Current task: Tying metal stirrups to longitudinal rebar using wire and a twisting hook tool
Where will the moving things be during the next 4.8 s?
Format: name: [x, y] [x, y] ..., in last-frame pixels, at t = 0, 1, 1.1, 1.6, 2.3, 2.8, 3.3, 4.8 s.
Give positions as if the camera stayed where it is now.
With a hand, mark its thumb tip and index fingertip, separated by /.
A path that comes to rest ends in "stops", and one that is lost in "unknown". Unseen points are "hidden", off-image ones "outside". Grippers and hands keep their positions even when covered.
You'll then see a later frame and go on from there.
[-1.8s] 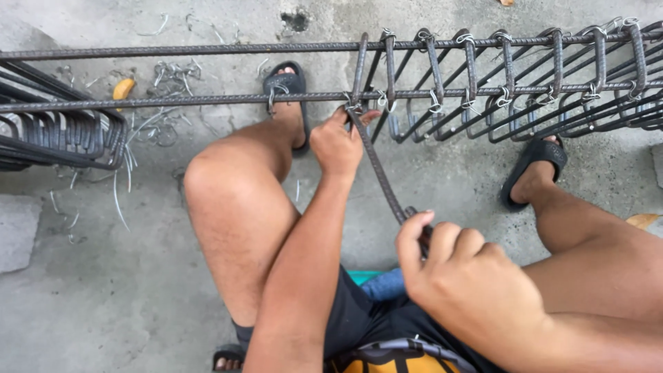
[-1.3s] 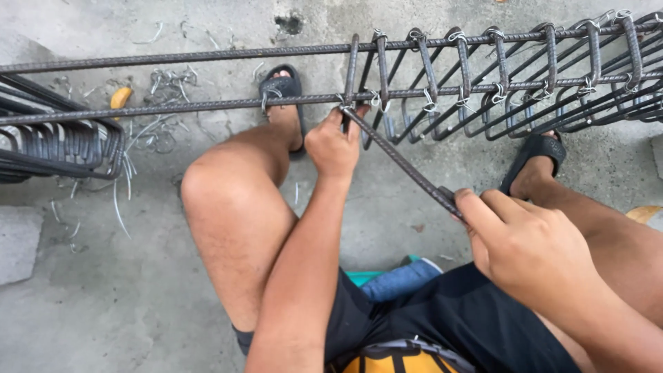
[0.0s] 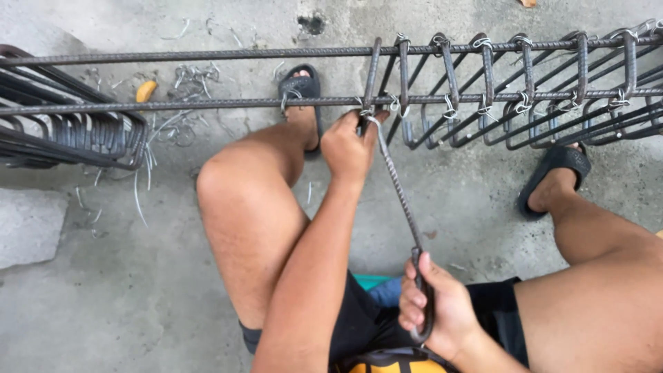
rebar twisting hook tool: [412, 228] [470, 223] [471, 223] [454, 221] [449, 226] [448, 224] [454, 237] [532, 39]
rectangular steel stirrup: [371, 83] [365, 80] [358, 85] [355, 82] [362, 84] stops
left hand: [382, 117]/[363, 123] [373, 80]/[376, 42] [366, 78]/[355, 41] [361, 73]/[363, 36] [350, 118]/[361, 23] [283, 72]/[267, 77] [301, 122]/[278, 109] unknown
right hand: [429, 255]/[415, 275] [479, 259]/[467, 275] [480, 260]/[467, 276] [467, 263]/[457, 279] [460, 261]/[451, 278] [455, 267]/[452, 268] [457, 285]/[455, 288] [516, 84]/[505, 98]

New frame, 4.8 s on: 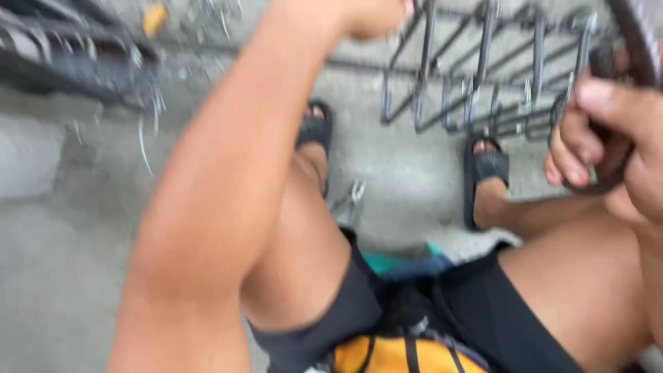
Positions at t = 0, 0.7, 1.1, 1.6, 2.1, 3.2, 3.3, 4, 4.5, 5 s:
rebar twisting hook tool: [634, 36] [624, 14] [591, 39] [583, 57] [537, 91] [517, 106] [514, 106] [509, 108] [515, 103] [527, 94]
rectangular steel stirrup: [402, 57] [402, 57] [402, 57] [402, 57] [402, 57] [402, 57] [402, 57] [402, 57] [402, 57] [406, 42]
short silver tie wire: hidden hidden hidden hidden outside [401, 15] [404, 13] [415, 9] [418, 12] [411, 24]
right hand: [596, 89]/[577, 105] [628, 111]/[603, 111] [618, 128]/[604, 119] [621, 163]/[608, 152] [602, 146]/[566, 143] [550, 152]/[532, 160] [541, 154]/[529, 164] [524, 163]/[524, 165] [530, 165]/[536, 169] [549, 154]/[552, 155]

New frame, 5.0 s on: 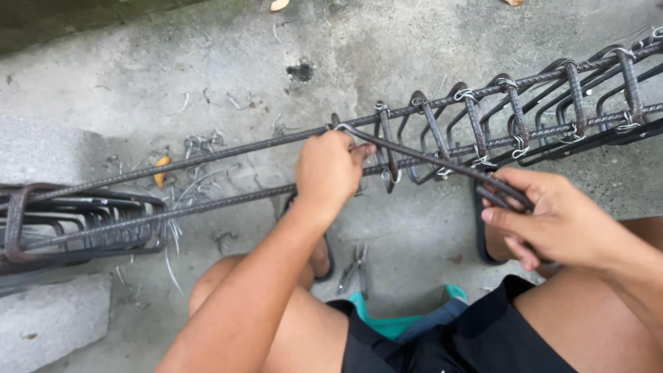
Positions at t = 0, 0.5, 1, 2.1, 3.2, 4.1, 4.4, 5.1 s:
rebar twisting hook tool: [451, 166] [486, 131] [500, 120] [461, 160] [497, 130] [488, 160] [495, 165] [455, 192]
rectangular steel stirrup: [340, 140] [350, 155] [364, 147] [370, 141] [372, 140] [376, 138] stops
short silver tie wire: [338, 127] [328, 144] [307, 160] [263, 195] [295, 175] [261, 198] [267, 196] [306, 165]
left hand: [369, 149]/[347, 165] [339, 162]/[337, 145] [363, 173]/[348, 100] [368, 167]/[351, 100] [372, 170]/[352, 107] [372, 167]/[354, 118] stops
right hand: [485, 215]/[488, 216] [530, 162]/[521, 166] [564, 157]/[550, 142] [564, 179]/[538, 146] [563, 144]/[621, 163] [549, 192]/[618, 166] [586, 236]/[631, 199] [508, 262]/[519, 235]

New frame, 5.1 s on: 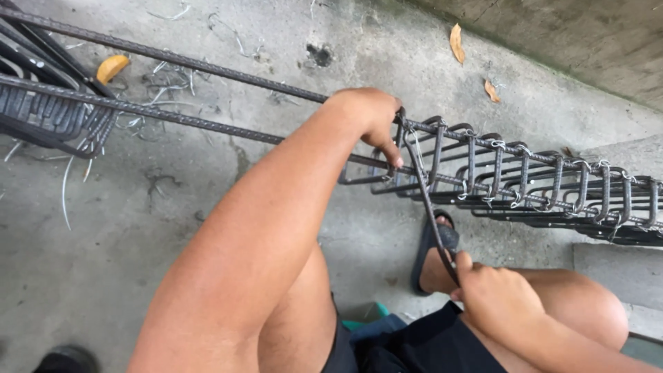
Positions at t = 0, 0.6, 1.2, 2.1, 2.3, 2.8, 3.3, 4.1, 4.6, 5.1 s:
rebar twisting hook tool: [433, 223] [457, 230] [509, 165] [460, 192] [465, 192] [466, 226] [425, 293] [417, 273] [421, 273] [451, 288]
rectangular steel stirrup: [387, 149] [384, 153] [370, 154] [353, 161] [354, 162] [371, 140] [367, 141] [362, 148] stops
short silver tie wire: [410, 133] [426, 131] [475, 113] [475, 113] [475, 113] [475, 113] [475, 113] hidden hidden hidden
left hand: [395, 171]/[384, 125] [397, 170]/[391, 112] [406, 129]/[381, 106] [389, 122]/[379, 111] [376, 118]/[379, 111] [383, 147]/[381, 96] [358, 172]/[395, 88] [336, 169]/[381, 79] [341, 166]/[380, 76] [343, 148]/[341, 106]
right hand: [459, 292]/[475, 271] [494, 295]/[496, 292] [509, 247]/[515, 251] [483, 262]/[487, 261] [485, 262]/[491, 266] [493, 285]/[497, 287] [445, 311]/[466, 307] [430, 292]/[448, 288] [450, 292]/[457, 285] [478, 305]/[479, 292]

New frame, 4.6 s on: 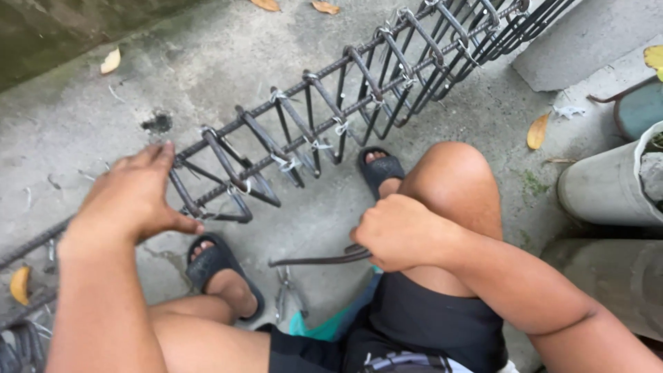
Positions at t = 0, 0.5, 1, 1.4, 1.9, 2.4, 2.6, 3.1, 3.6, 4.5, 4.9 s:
rebar twisting hook tool: [340, 260] [385, 242] [384, 216] [390, 218] [395, 221] [410, 205] [405, 207] [410, 212] [404, 214] [404, 213] [396, 220]
left hand: [201, 241]/[166, 144] [168, 243]/[129, 220] [290, 352]/[273, 337] [307, 338]/[295, 327] [246, 308]/[243, 301] [241, 318]/[223, 304] [224, 304]/[205, 298] [232, 289]/[214, 282] [272, 285]/[261, 266] [220, 297]/[201, 293] [195, 309]/[181, 307]
right hand: [376, 255]/[380, 242] [413, 241]/[411, 226] [411, 221]/[418, 199] [411, 224]/[420, 201] [410, 232]/[428, 211] [430, 213]/[437, 195] [427, 213]/[433, 199] [431, 220]/[445, 209] [428, 222]/[438, 215] [427, 220]/[441, 211] [418, 226]/[434, 214]

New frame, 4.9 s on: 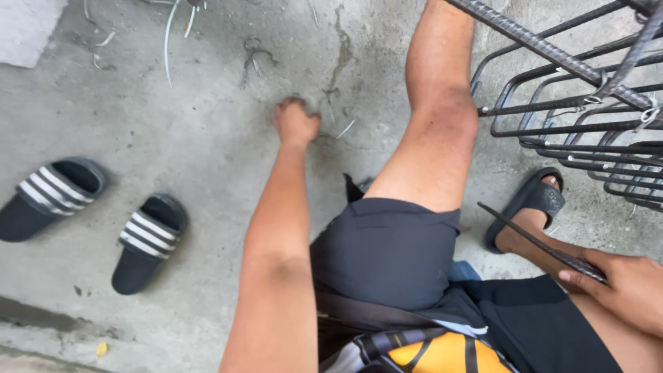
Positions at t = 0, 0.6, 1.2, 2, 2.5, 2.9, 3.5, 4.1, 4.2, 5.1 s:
rebar twisting hook tool: [549, 251] [541, 237] [567, 262] [580, 250] [588, 260] [602, 261] [596, 267] [577, 270] [582, 265] [509, 219]
rectangular steel stirrup: hidden outside outside [521, 2] [492, 16] [475, 2] [479, 21] [477, 35] [483, 23] [496, 20]
left hand: [314, 118]/[303, 103] outside outside outside outside outside outside outside outside outside
right hand: [570, 276]/[592, 283] [556, 258]/[570, 259] [570, 280]/[592, 292] [589, 275]/[604, 279] [593, 284]/[608, 287] [606, 283]/[614, 279] [605, 285]/[616, 277] [584, 290]/[601, 283] [585, 290]/[602, 284] [520, 234]/[529, 228]

